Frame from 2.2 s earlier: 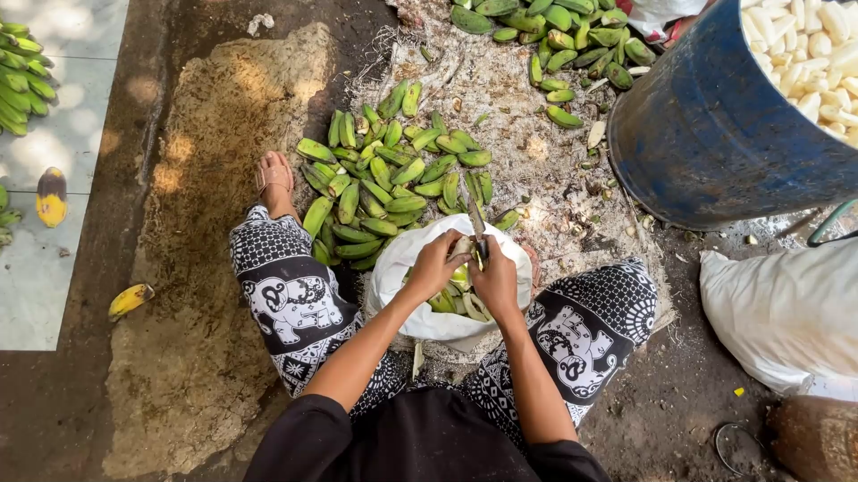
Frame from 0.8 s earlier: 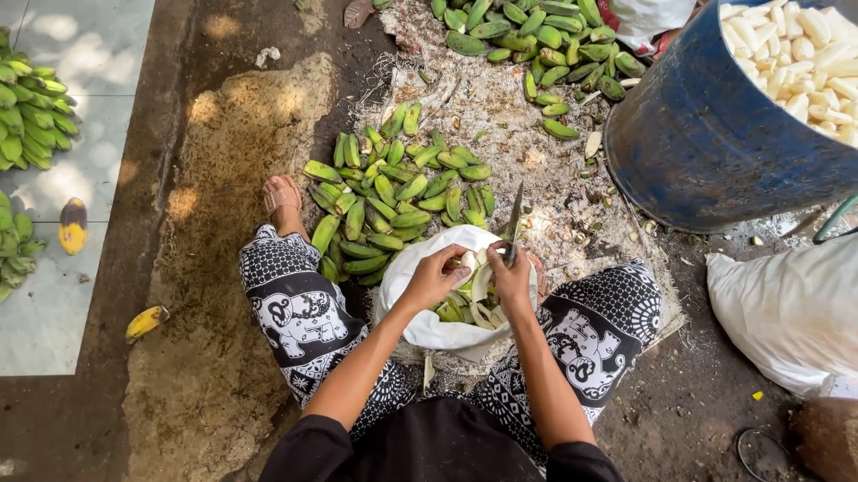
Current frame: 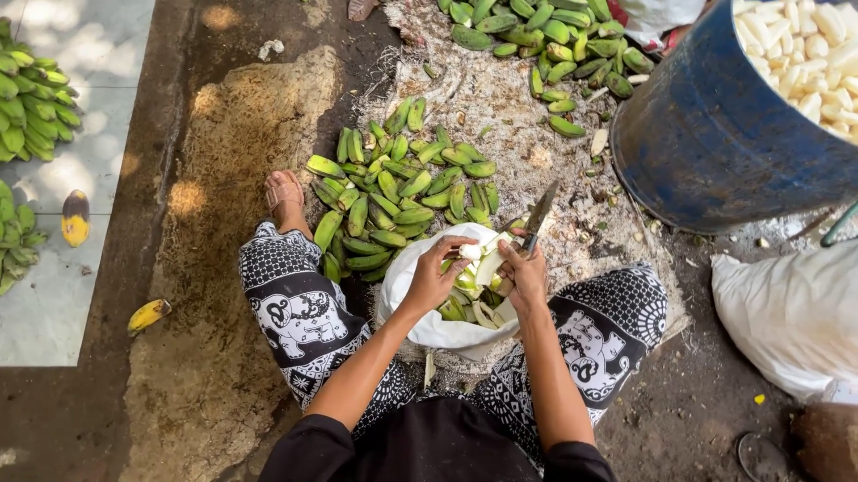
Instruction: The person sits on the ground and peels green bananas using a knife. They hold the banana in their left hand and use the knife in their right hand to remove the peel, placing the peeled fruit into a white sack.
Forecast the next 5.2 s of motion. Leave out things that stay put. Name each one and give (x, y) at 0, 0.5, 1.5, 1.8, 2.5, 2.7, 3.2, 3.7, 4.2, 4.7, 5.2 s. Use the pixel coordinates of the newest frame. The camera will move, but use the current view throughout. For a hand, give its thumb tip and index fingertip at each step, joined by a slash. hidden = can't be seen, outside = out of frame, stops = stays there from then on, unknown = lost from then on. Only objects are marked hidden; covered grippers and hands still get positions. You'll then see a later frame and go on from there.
knife: (539, 218) (590, 233) (486, 234) (481, 229) (435, 266) (438, 268) (474, 264) (452, 277) (464, 270) (476, 261) (454, 281)
green banana: (471, 252) (386, 219) (444, 252) (447, 243) (437, 249) (440, 251) (443, 259) (442, 258) (439, 257) (437, 266) (431, 266)
left hand: (468, 258)/(473, 244) (368, 212)/(368, 208) (447, 247)/(440, 233) (440, 241)/(439, 231) (426, 238)/(435, 237) (432, 240)/(445, 244) (440, 242)/(456, 258) (435, 240)/(452, 243) (432, 235)/(451, 252) (437, 239)/(453, 264) (425, 236)/(439, 256)
right hand: (502, 244)/(514, 235) (553, 236)/(568, 235) (491, 249)/(474, 252) (485, 254)/(471, 253) (452, 284)/(458, 280) (454, 288)/(463, 284) (479, 273)/(479, 278) (473, 296)/(484, 295) (471, 289)/(484, 292) (484, 275)/(485, 286) (472, 299)/(481, 297)

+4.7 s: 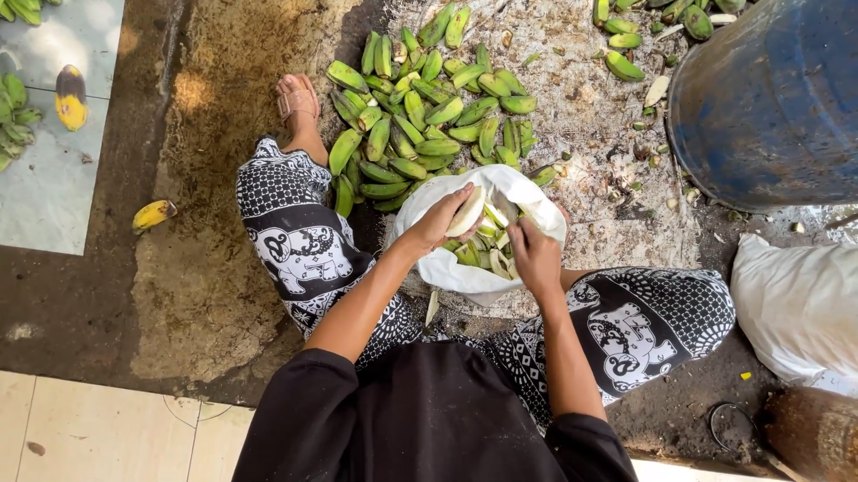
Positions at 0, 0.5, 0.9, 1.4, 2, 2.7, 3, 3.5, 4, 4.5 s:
knife: (505, 210) (479, 229) (486, 211) (498, 208) (454, 229) (480, 227) (490, 224) (512, 212) (505, 200) (512, 204)
green banana: (466, 212) (460, 211) (454, 207) (456, 208) (457, 197) (464, 204) (461, 209) (470, 209) (472, 212) (479, 219)
left hand: (472, 183)/(483, 212) (459, 177)/(469, 201) (456, 175)/(467, 199) (459, 184)/(473, 193) (449, 172)/(454, 171) (457, 178)/(463, 171) (459, 179)/(467, 174) (470, 186)/(489, 184) (476, 189)/(492, 187) (484, 206)/(497, 198)
right hand: (512, 227)/(510, 238) (495, 251)/(505, 250) (496, 235)/(499, 238) (505, 225)/(502, 237) (469, 254)/(484, 257) (493, 247)/(502, 250) (494, 242)/(505, 247) (521, 230)/(514, 243) (516, 224)/(507, 241) (522, 220)/(512, 242)

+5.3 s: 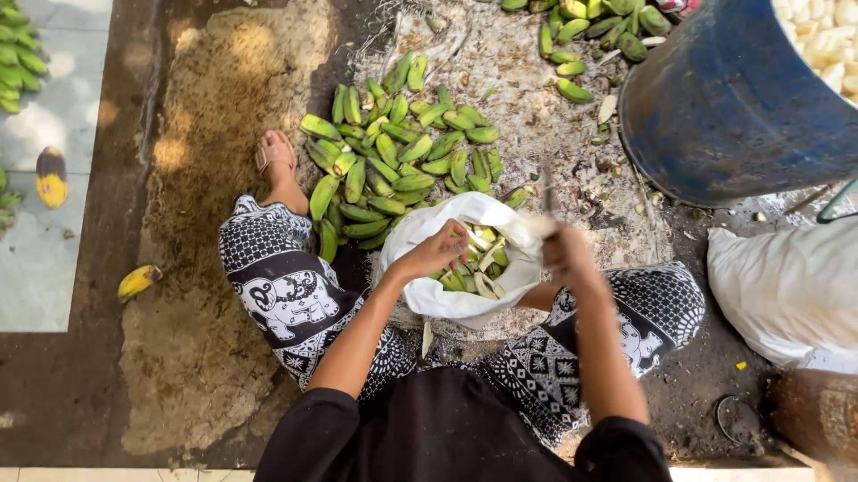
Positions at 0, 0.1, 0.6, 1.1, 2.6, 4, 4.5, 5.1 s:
knife: (548, 198) (720, 129) (659, 215) (658, 191) (639, 188) (606, 179) (591, 145) (459, 269)
green banana: (535, 230) (678, 144) hidden hidden hidden hidden hidden hidden
green banana: hidden hidden hidden hidden hidden (404, 184) (474, 125) (441, 265)
left hand: (471, 241)/(466, 240) (467, 238)/(465, 240) (468, 251)/(459, 253) (468, 272)/(455, 247) (343, 197)/(344, 205) (407, 196)/(400, 175) (472, 130)/(475, 122) (459, 276)/(443, 260)
right hand: (544, 228)/(552, 242) (715, 170)/(672, 175) (662, 218)/(652, 229) (646, 201)/(638, 206) (635, 201)/(632, 201) (607, 187)/(599, 177) (581, 179)/(562, 181) (477, 300)/(471, 312)

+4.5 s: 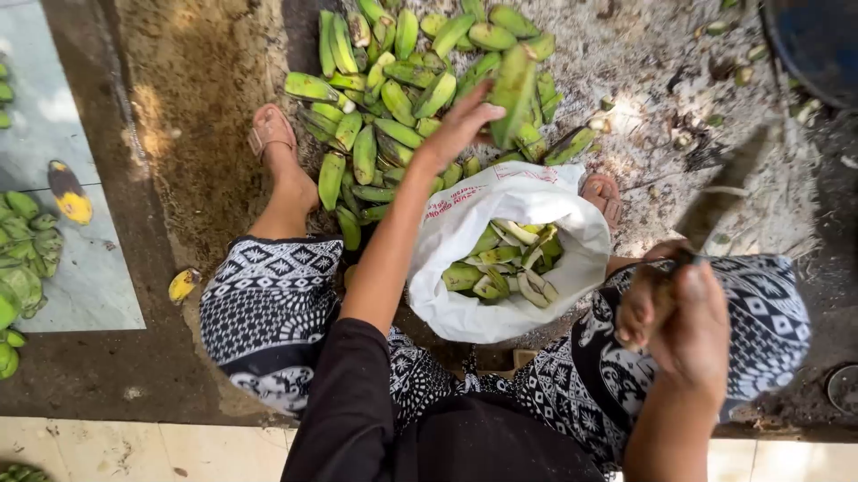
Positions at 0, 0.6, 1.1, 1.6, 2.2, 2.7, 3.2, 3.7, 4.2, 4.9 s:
knife: (711, 208) (493, 319) (509, 297) (540, 290) (532, 298) (490, 333) (509, 311) (543, 316) (706, 140) (570, 166)
green banana: (511, 94) (467, 335) (462, 389) (493, 363) (475, 328) (486, 333) (489, 398) (574, 415) (745, 449) (481, 195)
left hand: (506, 110)/(513, 82) (489, 359)/(471, 318) (474, 417)/(477, 385) (498, 387)/(491, 343) (475, 331)/(483, 304) (489, 351)/(483, 322) (501, 430)/(493, 380) outside (669, 420)/(627, 333) (454, 166)/(501, 158)
right hand: (681, 271)/(645, 270) (517, 358)/(512, 367) (517, 335)/(518, 324) (534, 330)/(519, 328) (542, 331)/(515, 339) (505, 362)/(507, 344) (510, 337)/(522, 320) (548, 332)/(535, 351) (693, 206)/(653, 221) (578, 220)/(562, 212)

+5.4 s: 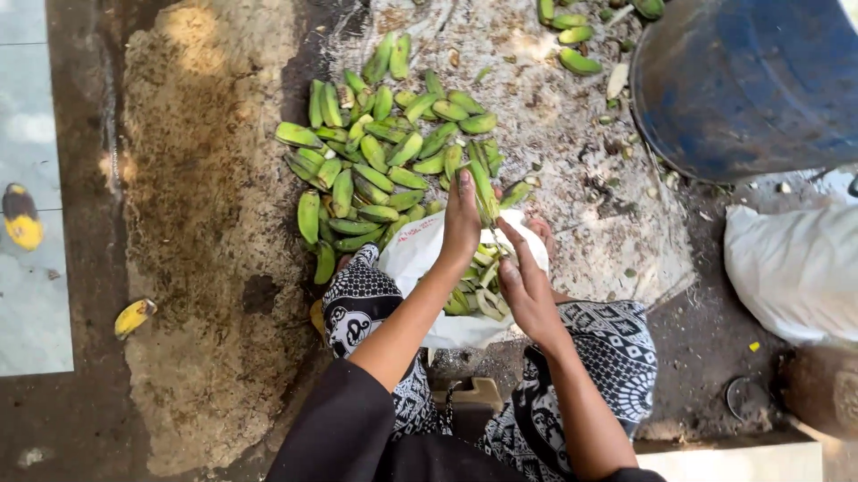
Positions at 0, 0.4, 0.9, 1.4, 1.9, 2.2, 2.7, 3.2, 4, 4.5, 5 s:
knife: (499, 244) (474, 240) (459, 261) (467, 251) (474, 263) (521, 312) (482, 291) (483, 305) (483, 282) (500, 288) (628, 262)
green banana: (483, 194) (477, 212) (455, 232) (449, 256) (453, 287) (459, 327) (484, 333) (470, 330) (472, 305) (481, 309) (415, 289)
left hand: (464, 176)/(473, 169) (456, 204)/(462, 183) (433, 233)/(428, 207) (437, 252)/(432, 217) (444, 287)/(445, 250) (451, 312)/(450, 281) (479, 341)/(469, 329) (484, 350)/(462, 330) (479, 312)/(460, 278) (486, 326)/(480, 295) (400, 298)/(398, 266)
right hand: (505, 262)/(498, 224) (496, 283)/(497, 239) (469, 295)/(468, 248) (478, 292)/(473, 258) (490, 307)/(482, 277) (476, 353)/(500, 325) (472, 351)/(477, 323) (469, 346)/(477, 321) (471, 324)/(484, 315) (490, 322)/(491, 306) (573, 307)/(577, 288)

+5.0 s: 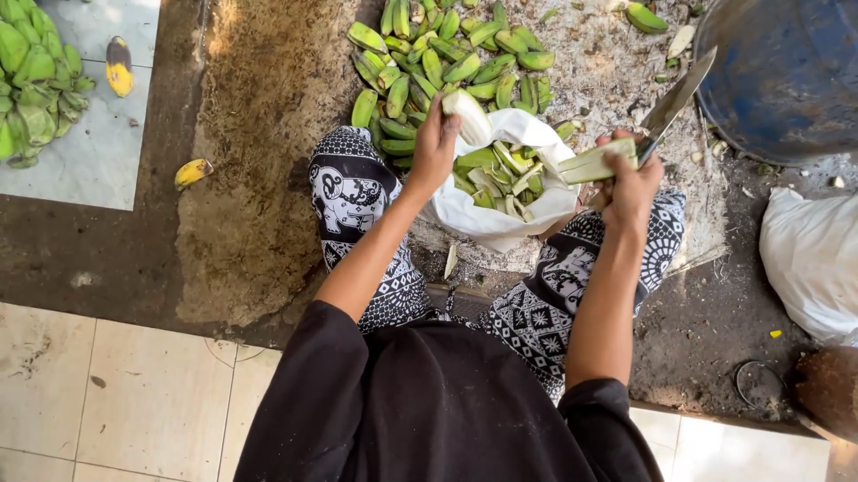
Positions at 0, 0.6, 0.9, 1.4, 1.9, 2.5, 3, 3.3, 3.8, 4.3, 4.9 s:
knife: (673, 103) (543, 121) (552, 112) (555, 116) (564, 112) (579, 109) (588, 94) (586, 78) (604, 87) (601, 110) (536, 110)
green banana: (466, 116) (496, 125) (520, 113) (521, 114) (524, 118) (518, 122) (528, 116) (531, 116) (530, 126) (523, 107) (503, 129)
left hand: (453, 116)/(455, 96) (499, 95)/(501, 98) (527, 101)/(517, 99) (531, 117)/(521, 104) (532, 121)/(517, 108) (535, 122)/(520, 112) (540, 126)/(529, 108) (539, 131)/(535, 110) (540, 135)/(538, 117) (528, 118)/(534, 96) (507, 115)/(500, 100)
right hand: (610, 154)/(617, 137) (527, 160)/(523, 138) (524, 134)/(532, 129) (531, 128)/(539, 134) (545, 127)/(544, 114) (553, 128)/(557, 116) (549, 108)/(565, 96) (534, 112)/(560, 95) (558, 112)/(578, 98) (570, 119)/(573, 116) (507, 144)/(518, 137)

